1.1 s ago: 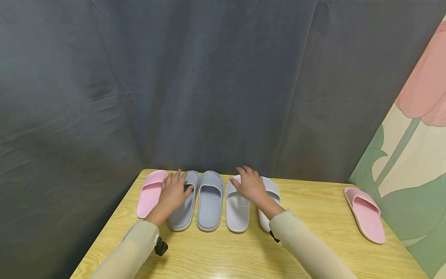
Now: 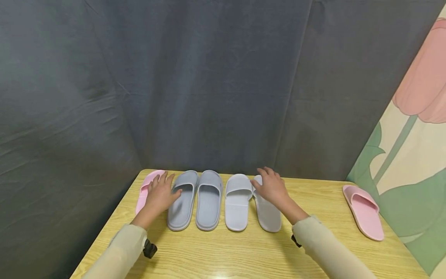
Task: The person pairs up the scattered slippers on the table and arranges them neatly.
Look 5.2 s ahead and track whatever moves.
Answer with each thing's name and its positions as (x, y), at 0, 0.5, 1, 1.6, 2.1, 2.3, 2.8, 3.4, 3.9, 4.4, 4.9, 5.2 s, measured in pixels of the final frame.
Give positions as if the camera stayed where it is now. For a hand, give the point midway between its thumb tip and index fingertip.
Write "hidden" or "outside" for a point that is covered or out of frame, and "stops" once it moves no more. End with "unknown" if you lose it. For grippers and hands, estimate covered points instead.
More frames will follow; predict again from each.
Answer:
left hand: (182, 182) (179, 183) (176, 183) (171, 184) (168, 183) (168, 182) (169, 180) (170, 179) (170, 179) (171, 179) (168, 180) (167, 180)
right hand: (260, 175) (268, 177) (275, 180) (284, 182) (295, 184) (302, 185) (320, 187) (336, 187) (348, 187) (354, 189) stops

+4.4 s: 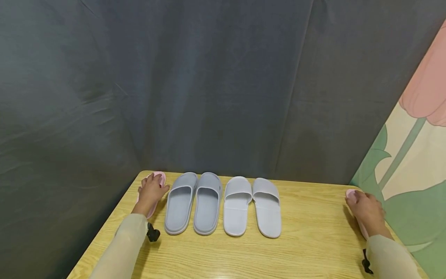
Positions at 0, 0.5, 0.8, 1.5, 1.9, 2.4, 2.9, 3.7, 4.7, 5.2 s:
pink slipper: (367, 217) (368, 216) (367, 215) (366, 215) (364, 216) (362, 215) (360, 213) (355, 213) (350, 214) (345, 213)
right hand: (358, 194) (361, 194) (359, 193) (358, 193) (358, 194) (357, 191) (355, 190) (349, 188) (345, 189) (340, 189)

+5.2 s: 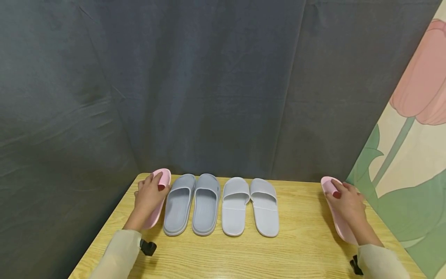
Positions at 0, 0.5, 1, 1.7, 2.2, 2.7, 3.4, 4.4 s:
pink slipper: (154, 198) (158, 199) (162, 200) (169, 201) (177, 202) (184, 203) (193, 202) (208, 203)
pink slipper: (340, 210) (338, 212) (335, 212) (330, 212) (329, 214) (325, 214) (321, 214) (318, 214)
left hand: (169, 179) (174, 180) (177, 180) (184, 181) (191, 181) (199, 181) (208, 181) (222, 182)
right hand: (335, 187) (333, 189) (330, 189) (324, 188) (324, 189) (320, 190) (316, 191) (313, 191)

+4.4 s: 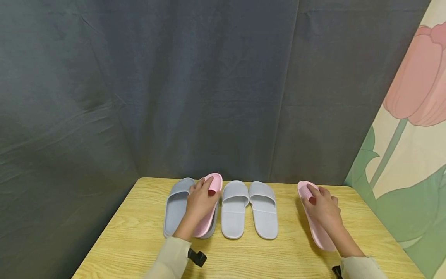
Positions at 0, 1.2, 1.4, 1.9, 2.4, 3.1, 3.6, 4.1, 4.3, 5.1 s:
pink slipper: (208, 205) (229, 207) (232, 206) (241, 205) (250, 204) (264, 202) (271, 202) (277, 202) (282, 203) (294, 208)
pink slipper: (317, 215) (317, 215) (317, 214) (316, 214) (316, 213) (316, 211) (318, 212) (319, 212) (320, 212) (327, 213)
left hand: (221, 184) (243, 186) (247, 185) (256, 185) (265, 184) (280, 182) (286, 183) (292, 182) (296, 184) (308, 189)

